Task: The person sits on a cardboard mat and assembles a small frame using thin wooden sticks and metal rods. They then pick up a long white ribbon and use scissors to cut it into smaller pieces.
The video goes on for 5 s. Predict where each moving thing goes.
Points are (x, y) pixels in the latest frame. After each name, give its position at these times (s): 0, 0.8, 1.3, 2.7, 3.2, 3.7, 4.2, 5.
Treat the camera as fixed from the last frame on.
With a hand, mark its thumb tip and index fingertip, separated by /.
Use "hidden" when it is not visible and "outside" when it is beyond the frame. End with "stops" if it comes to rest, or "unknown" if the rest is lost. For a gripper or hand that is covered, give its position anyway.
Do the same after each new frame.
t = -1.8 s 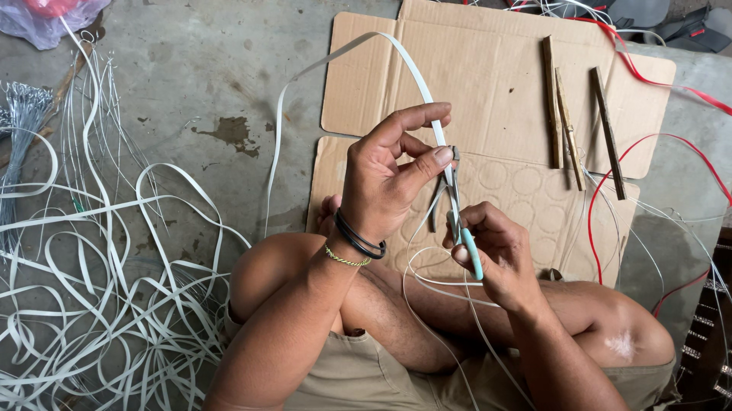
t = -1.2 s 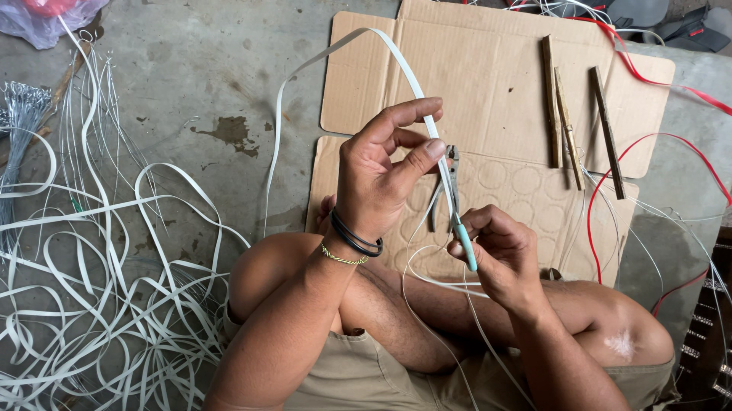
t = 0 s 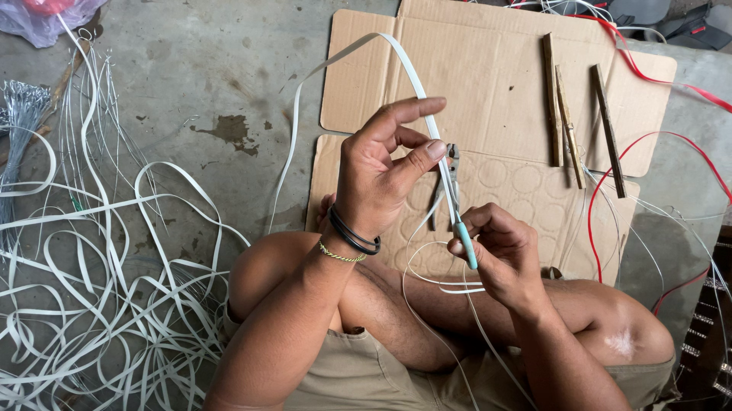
left hand: (441, 147)/(437, 105) (444, 147)/(447, 130) (431, 138)/(429, 106) (437, 142)/(436, 123) (446, 151)/(448, 130) (434, 138)/(434, 110) (447, 153)/(448, 121) (424, 127)/(428, 108)

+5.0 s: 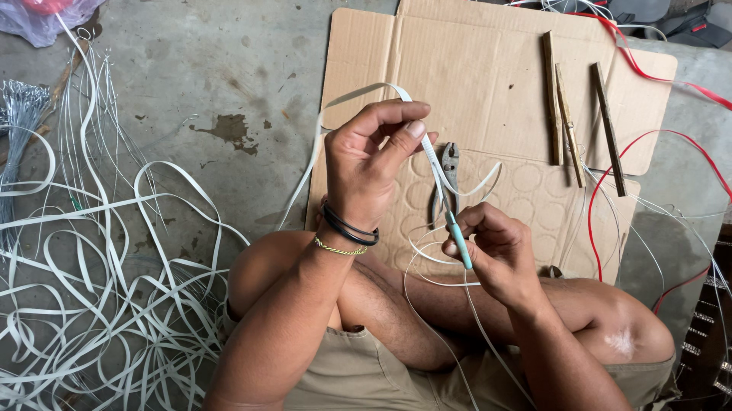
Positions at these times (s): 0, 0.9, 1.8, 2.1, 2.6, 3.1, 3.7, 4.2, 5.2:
long white ribbon: (420, 128) (431, 126) (436, 138) (431, 129) (437, 140) (431, 138) (425, 133) (433, 139) (437, 143)
left hand: (422, 127)/(426, 109) (436, 145)/(433, 108) (440, 145)/(445, 129) (436, 144)/(436, 115) (442, 148)/(444, 132) (437, 144)/(442, 128) (429, 139)/(433, 121) (437, 147)/(444, 129) (439, 149)/(446, 133)

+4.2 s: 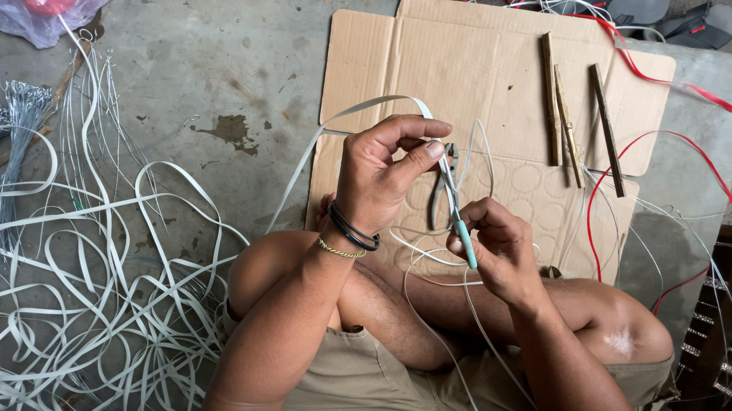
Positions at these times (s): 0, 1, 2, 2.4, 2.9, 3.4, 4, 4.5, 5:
long white ribbon: (435, 139) (439, 143) (433, 139) (434, 136) (429, 134) (436, 142) (433, 138) (419, 123) (437, 143)
left hand: (439, 148)/(445, 130) (440, 149)/(448, 134) (442, 151)/(442, 127) (441, 148)/(444, 123) (437, 145)/(439, 120) (441, 150)/(446, 129) (436, 146)/(444, 125) (421, 127)/(427, 106) (440, 148)/(446, 135)

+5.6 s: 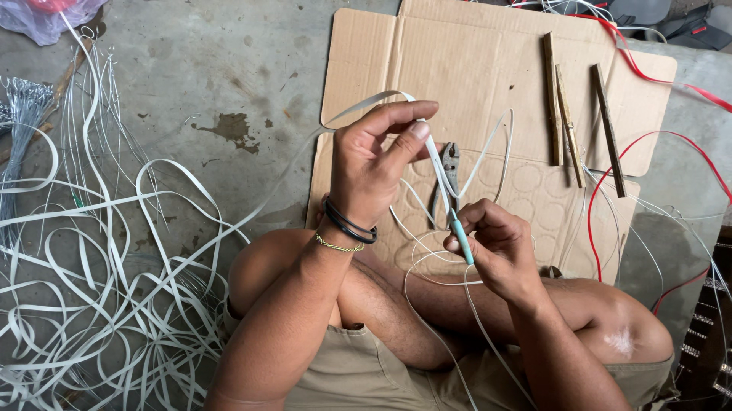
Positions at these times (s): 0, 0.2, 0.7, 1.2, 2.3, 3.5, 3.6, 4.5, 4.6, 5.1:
long white ribbon: (423, 126) (435, 138) (437, 136) (425, 132) (424, 130) (429, 124) (421, 123) (434, 130) (433, 128) (441, 136)
left hand: (427, 128)/(433, 106) (439, 146)/(445, 124) (442, 146)/(450, 122) (431, 134)/(436, 120) (430, 130)/(436, 111) (430, 138)/(432, 101) (429, 128)/(433, 103) (441, 143)/(444, 114) (438, 143)/(438, 108) (447, 151)/(451, 119)

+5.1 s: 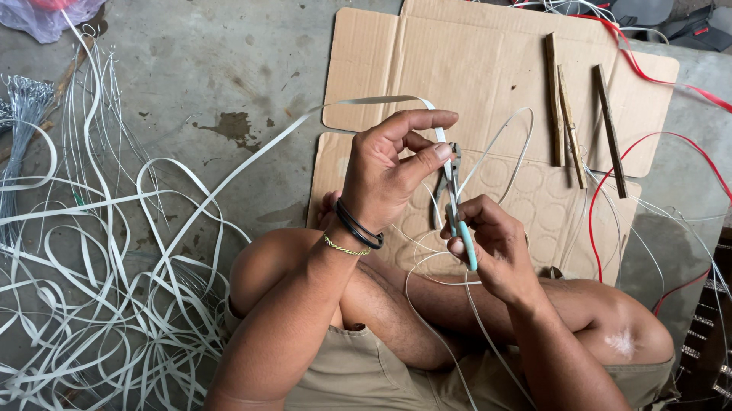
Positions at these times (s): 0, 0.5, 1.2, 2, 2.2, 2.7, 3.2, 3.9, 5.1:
left hand: (446, 151)/(451, 119) (438, 145)/(439, 105) (442, 146)/(446, 118) (438, 139)/(439, 115) (445, 147)/(448, 124) (439, 141)/(439, 109) (442, 147)/(446, 128) (441, 142)/(448, 124) (445, 149)/(453, 136)

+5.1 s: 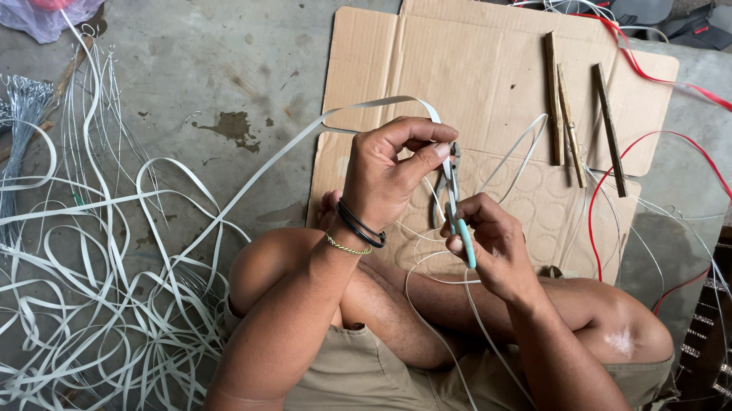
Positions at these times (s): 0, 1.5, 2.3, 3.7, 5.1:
left hand: (445, 148)/(452, 135) (442, 142)/(448, 125) (445, 149)/(450, 128) (450, 148)/(456, 127) (443, 143)/(450, 119)

